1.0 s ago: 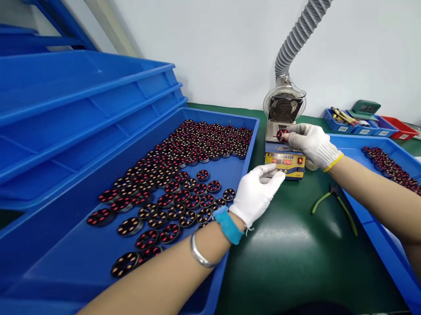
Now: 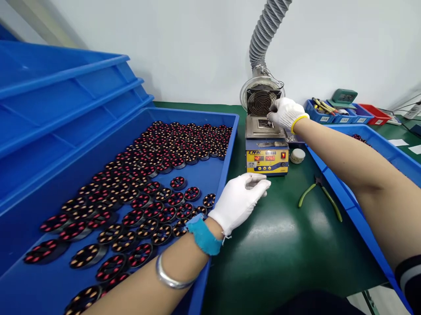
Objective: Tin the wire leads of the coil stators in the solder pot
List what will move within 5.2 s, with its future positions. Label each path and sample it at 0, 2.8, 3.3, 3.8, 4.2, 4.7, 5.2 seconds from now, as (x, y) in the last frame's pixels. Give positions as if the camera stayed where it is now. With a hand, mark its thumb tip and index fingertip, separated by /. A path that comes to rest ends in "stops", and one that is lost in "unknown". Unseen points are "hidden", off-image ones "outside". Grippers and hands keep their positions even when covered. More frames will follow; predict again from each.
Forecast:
black ring coil stator: hidden (127, 290) (142, 279) (158, 247) (260, 196) (267, 202) (274, 189)
left hand: (271, 181)/(267, 179) (143, 302)/(123, 291) (157, 292)/(139, 288) (181, 243)/(162, 239) (265, 193)/(263, 172) (274, 196)/(271, 180) (276, 201)/(274, 190)

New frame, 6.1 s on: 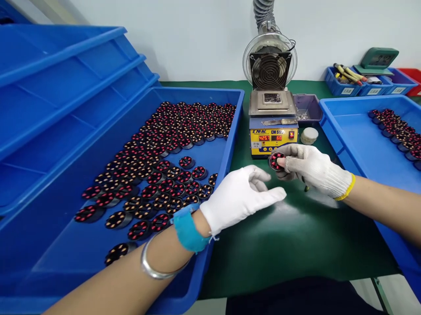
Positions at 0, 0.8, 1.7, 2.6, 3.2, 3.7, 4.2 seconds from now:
black ring coil stator: (277, 161) (278, 159) (278, 81) (257, 99) (255, 146) (280, 84) (278, 89)
left hand: (287, 198)/(271, 187) (276, 186)/(257, 201) (281, 208)/(274, 202) (268, 166)/(262, 154) (256, 156)/(256, 160) (262, 157)/(261, 163) (265, 160)/(264, 166)
right hand: (276, 163)/(275, 158) (276, 165)/(278, 152) (278, 85)/(279, 76) (255, 101)/(259, 93) (250, 148)/(250, 146) (279, 87)/(281, 84) (277, 91)/(279, 89)

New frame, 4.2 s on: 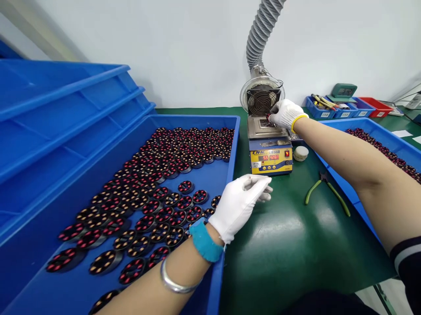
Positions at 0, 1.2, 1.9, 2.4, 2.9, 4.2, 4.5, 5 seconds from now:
black ring coil stator: (272, 116) outside hidden hidden hidden hidden hidden hidden
black ring coil stator: hidden hidden (196, 222) (215, 204) (284, 183) (280, 190) (278, 195) (282, 178)
right hand: (271, 117)/(272, 116) outside unknown

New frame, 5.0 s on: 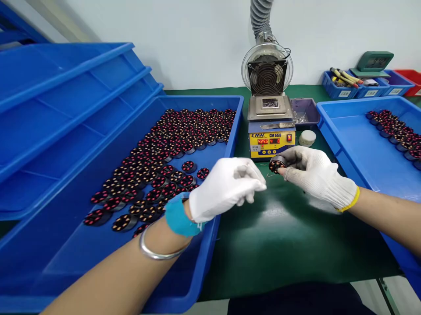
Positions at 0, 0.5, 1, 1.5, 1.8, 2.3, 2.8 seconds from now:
black ring coil stator: (277, 164) (278, 159) (287, 131) (273, 86) (271, 92) (259, 113) (263, 147)
left hand: (267, 179)/(263, 183) (282, 189)/(257, 200) (277, 172)/(273, 182) (283, 181)/(271, 195) (284, 186)/(268, 198) (273, 163)/(269, 162) (262, 154)/(263, 155)
right hand: (279, 171)/(277, 163) (280, 165)/(280, 157) (288, 132)/(287, 125) (273, 90)/(276, 84) (273, 95)/(274, 89) (258, 114)/(262, 108) (257, 143)/(257, 144)

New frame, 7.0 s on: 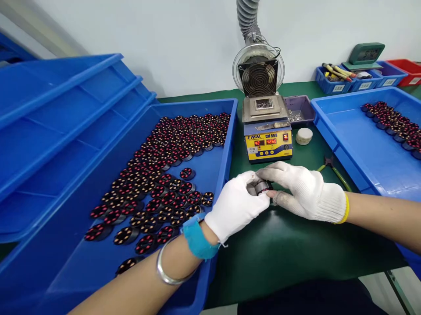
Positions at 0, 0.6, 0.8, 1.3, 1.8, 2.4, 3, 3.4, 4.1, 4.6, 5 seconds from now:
black ring coil stator: (262, 187) (262, 193) (264, 193) (267, 192) (273, 186) (273, 181) (274, 176) (273, 179) (270, 180) (271, 170) (271, 167)
left hand: (269, 194)/(265, 192) (266, 200)/(266, 197) (268, 199)/(264, 200) (277, 199)/(266, 197) (274, 197)/(274, 173) (280, 194)/(263, 174) (264, 188)/(253, 200) (269, 185)/(259, 197) (259, 173)/(250, 183) (268, 194)/(262, 184) (276, 196)/(256, 199)
right hand: (271, 194)/(258, 176) (277, 197)/(275, 193) (278, 193)/(274, 186) (278, 196)/(264, 179) (280, 190)/(271, 182) (276, 182)/(269, 176) (277, 180)/(271, 175) (276, 183)/(269, 178) (272, 183)/(268, 177) (273, 170)/(272, 169) (272, 169)/(271, 165)

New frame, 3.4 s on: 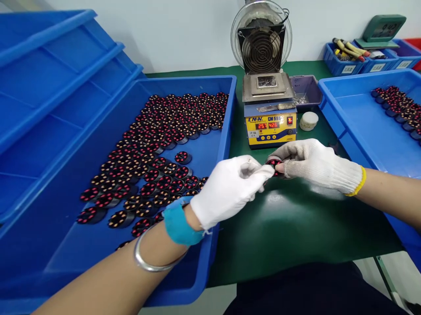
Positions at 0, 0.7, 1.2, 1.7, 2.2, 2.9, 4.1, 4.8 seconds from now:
black ring coil stator: (275, 165) (272, 166) (273, 155) (274, 152) (270, 158) (272, 58) (239, 127) (262, 91)
left hand: (272, 170)/(260, 182) (261, 158)/(250, 168) (270, 180)/(263, 170) (280, 182)/(257, 185) (257, 156)/(255, 171) (280, 185)/(270, 195) (256, 150)/(249, 140) (256, 149)/(255, 148)
right hand: (278, 169)/(270, 164) (274, 169)/(269, 162) (276, 155)/(274, 154) (274, 154)/(273, 150) (271, 162)/(267, 154) (271, 63)/(274, 57) (238, 126)/(240, 109) (259, 94)/(260, 91)

